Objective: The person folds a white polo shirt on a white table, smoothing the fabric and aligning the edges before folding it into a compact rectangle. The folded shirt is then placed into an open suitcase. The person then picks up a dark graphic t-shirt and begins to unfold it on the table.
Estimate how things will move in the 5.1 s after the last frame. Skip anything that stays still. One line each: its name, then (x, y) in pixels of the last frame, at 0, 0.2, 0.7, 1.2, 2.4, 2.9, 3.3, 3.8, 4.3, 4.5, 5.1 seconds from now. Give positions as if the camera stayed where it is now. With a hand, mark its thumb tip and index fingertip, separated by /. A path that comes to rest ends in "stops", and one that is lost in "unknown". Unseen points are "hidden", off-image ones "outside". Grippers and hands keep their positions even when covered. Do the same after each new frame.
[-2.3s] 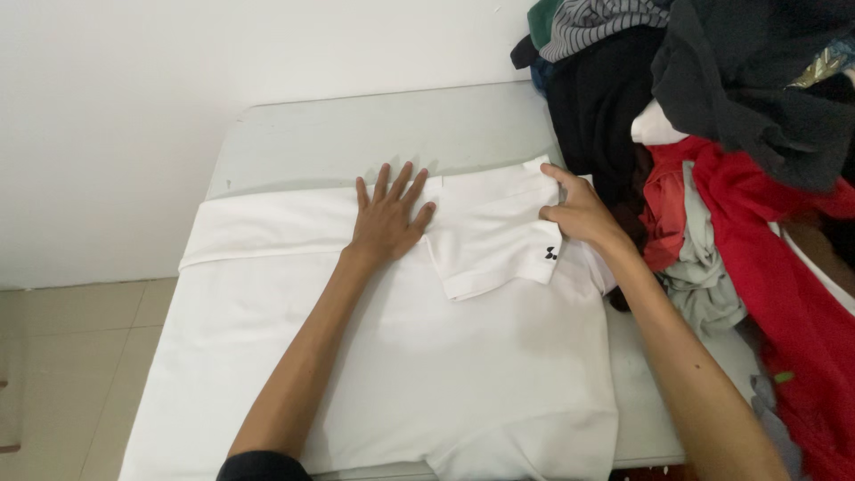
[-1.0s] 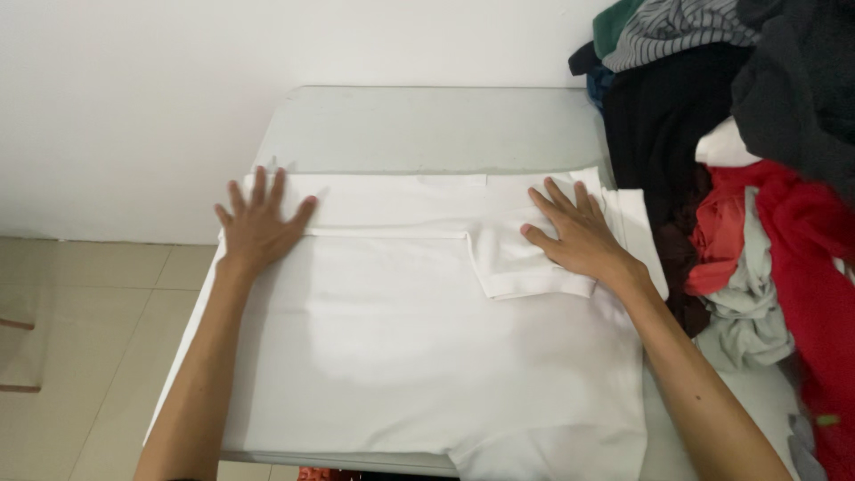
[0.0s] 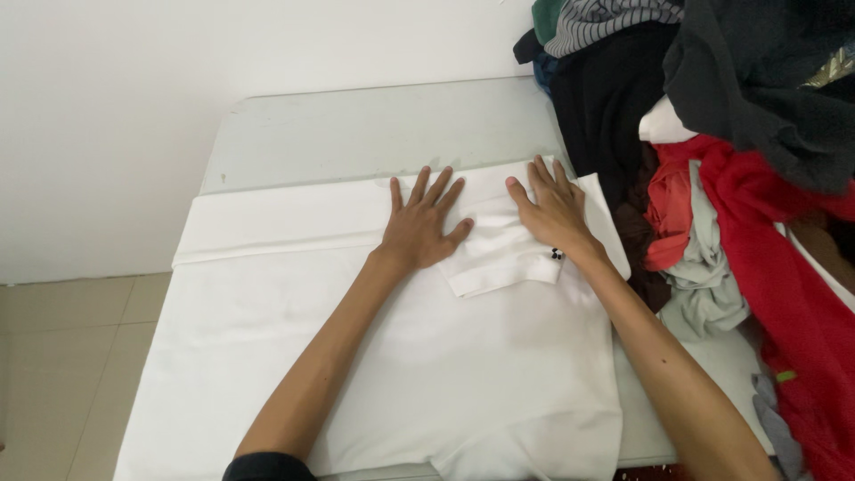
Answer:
left hand: (469, 226)/(456, 182) (476, 233)/(468, 196) (516, 277)/(521, 256) (516, 259)/(513, 254) (466, 224)/(448, 177) (457, 262)/(456, 240) (477, 320)/(472, 287) (464, 303)/(467, 287) (469, 259)/(460, 261) (468, 264)/(458, 259) (449, 256)/(449, 234)
right hand: (508, 182)/(528, 162) (551, 161)/(551, 153) (549, 207)/(565, 192) (561, 209)/(565, 194) (493, 273)/(495, 264) (508, 321)/(499, 285) (534, 234)/(543, 232) (507, 268)/(517, 254) (535, 290)/(511, 263) (538, 264)/(515, 242) (535, 256)/(533, 236)

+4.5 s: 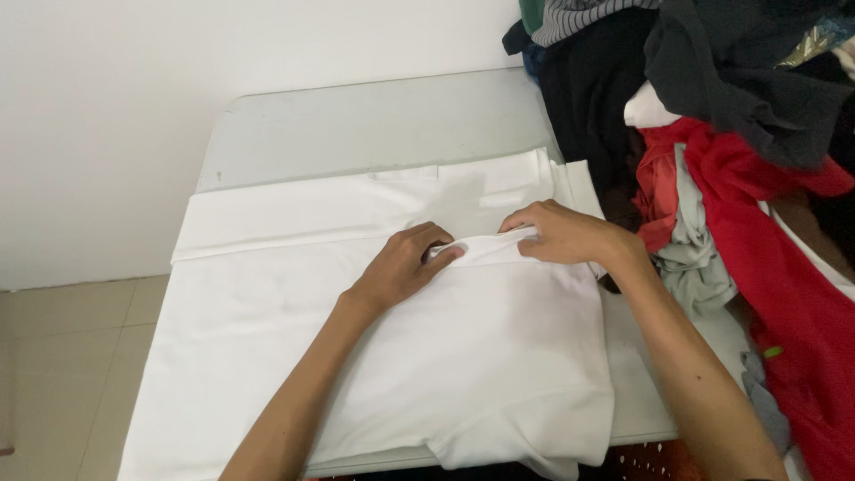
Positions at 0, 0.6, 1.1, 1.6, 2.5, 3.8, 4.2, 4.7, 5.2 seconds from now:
left hand: (458, 254)/(448, 251) (439, 248)/(439, 226) (431, 227)/(415, 214) (414, 232)/(431, 196) (424, 216)/(435, 189) (422, 220)/(429, 186) (390, 214)/(376, 181) (248, 218)/(216, 196) (319, 226)/(284, 195)
right hand: (528, 251)/(505, 231) (525, 243)/(522, 224) (532, 181)/(534, 168) (527, 190)/(510, 160) (523, 188)/(514, 164) (455, 222)/(453, 189) stops

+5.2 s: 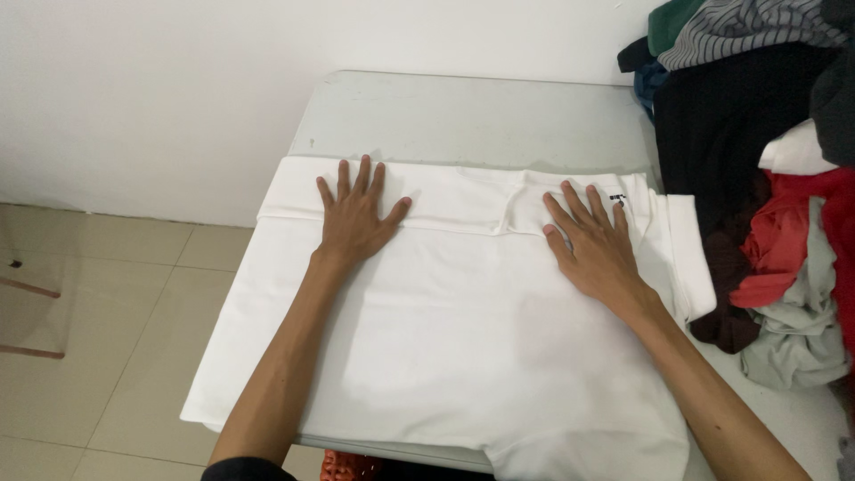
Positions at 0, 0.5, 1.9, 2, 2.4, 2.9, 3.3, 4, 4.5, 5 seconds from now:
white polo shirt: (448, 307) (440, 304) (446, 212) (444, 208) (443, 200) (438, 195) (443, 185) (460, 165) (462, 164) (472, 172)
left hand: (407, 204)/(376, 167) (358, 190)/(322, 160) (402, 136)/(356, 101) (402, 133)/(357, 99) (397, 128)/(354, 91) (392, 122)/(349, 86) (471, 120)/(466, 92) (487, 145)/(481, 114) (427, 190)/(412, 155) (346, 170)/(320, 140)
right hand: (548, 233)/(548, 198) (551, 227)/(570, 191) (537, 145)/(559, 112) (534, 144)/(556, 113) (525, 138)/(551, 107) (519, 132)/(549, 101) (525, 128)/(535, 103) (553, 153)/(570, 119) (556, 204)/(567, 167) (566, 199)/(584, 179)

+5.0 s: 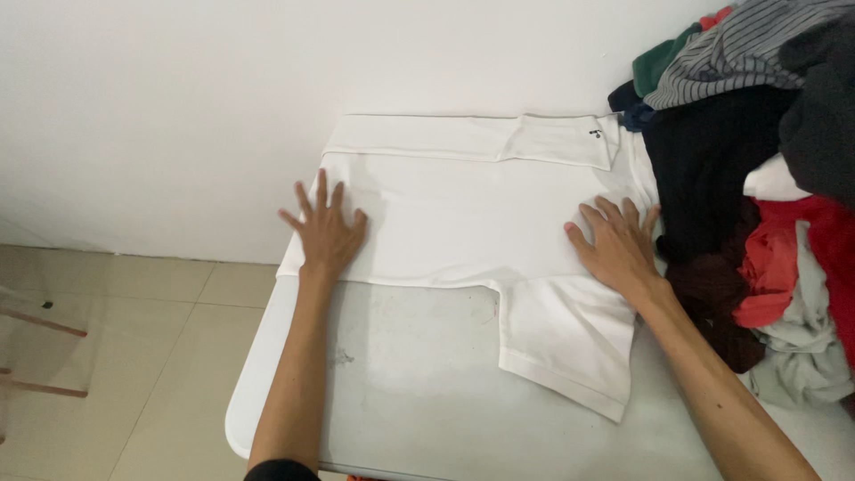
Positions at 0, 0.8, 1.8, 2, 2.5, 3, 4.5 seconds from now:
white polo shirt: (478, 211) (470, 212) (469, 212) (468, 210) (461, 216) (463, 220) (470, 208)
left hand: (360, 214)/(335, 187) (357, 214)/(326, 190) (500, 272)/(496, 229) (431, 239)/(416, 202) (493, 263)/(484, 239) (538, 365)/(536, 284) (463, 283)/(462, 273)
right hand: (570, 234)/(586, 213) (562, 246)/(575, 206) (536, 284)/(540, 240) (565, 269)/(572, 228) (559, 273)/(564, 238) (579, 328)/(581, 238) (565, 286)/(564, 281)

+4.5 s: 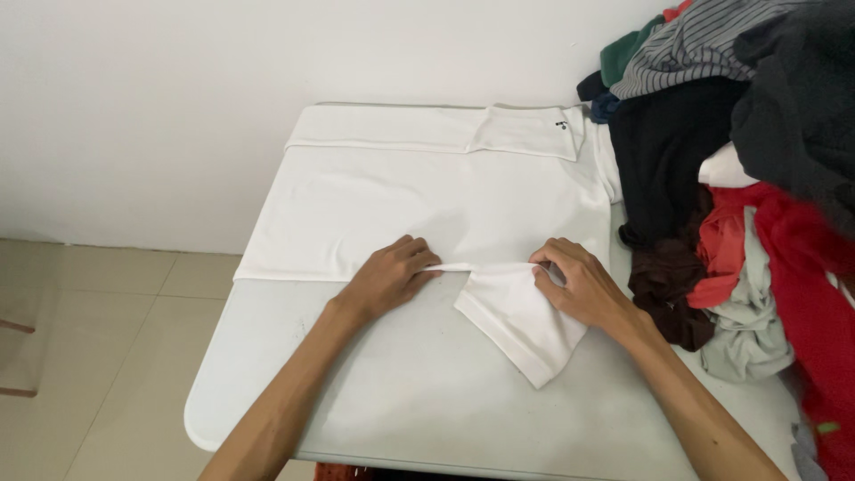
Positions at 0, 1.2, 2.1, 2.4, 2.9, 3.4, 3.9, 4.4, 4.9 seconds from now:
white polo shirt: (441, 198) (441, 201) (440, 220) (437, 213) (426, 197) (420, 202) (432, 199) (435, 195) (447, 186)
left hand: (436, 273)/(435, 264) (268, 244)/(265, 247) (263, 313)/(264, 294) (228, 268)/(228, 263) (224, 188)/(229, 193) (182, 177)/(192, 203) (235, 181)/(239, 182) (275, 188)/(268, 175) (494, 249)/(482, 234)
right hand: (536, 273)/(536, 268) (556, 253)/(565, 252) (599, 269)/(601, 277) (605, 215)/(611, 229) (593, 187)/(602, 195) (616, 191)/(609, 203) (591, 192)/(594, 195) (596, 196)/(598, 190) (591, 232)/(617, 213)

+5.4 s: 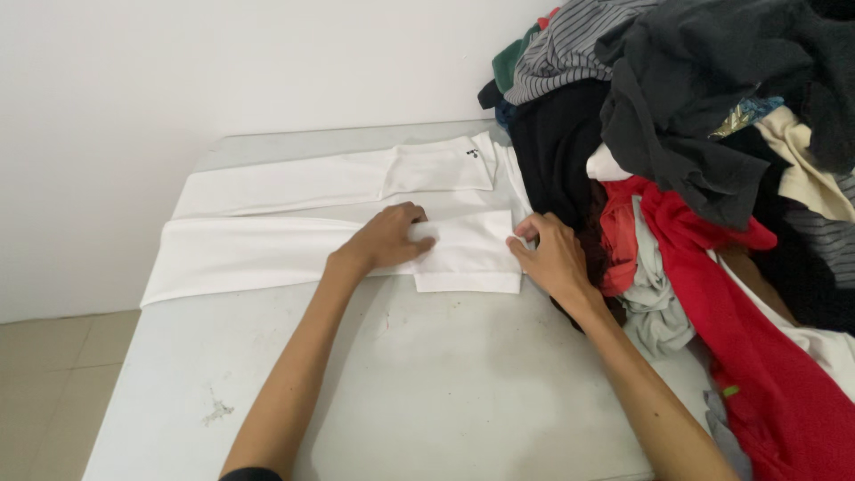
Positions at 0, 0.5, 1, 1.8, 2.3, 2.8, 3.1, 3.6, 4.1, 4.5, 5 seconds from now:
white polo shirt: (350, 220) (353, 222) (360, 219) (361, 241) (362, 241) (366, 233) (370, 237) (362, 235) (354, 243) (345, 246) (356, 243)
left hand: (434, 241)/(422, 222) (396, 220)/(390, 197) (337, 265)/(334, 257) (375, 305)/(368, 291) (422, 227)/(431, 226) (277, 253)/(272, 239) (254, 250)/(243, 250) (210, 256)/(200, 256) (277, 256)/(263, 253) (401, 230)/(392, 215) (395, 232)/(399, 195)
right hand: (509, 240)/(520, 235) (512, 239)/(514, 227) (525, 222)/(531, 222) (526, 273)/(530, 218) (520, 212)/(506, 212) (509, 223)/(527, 212) (527, 207)/(531, 204) (517, 211)/(499, 182) (499, 218)/(496, 201) (485, 212)/(466, 165) (493, 202)/(498, 173)

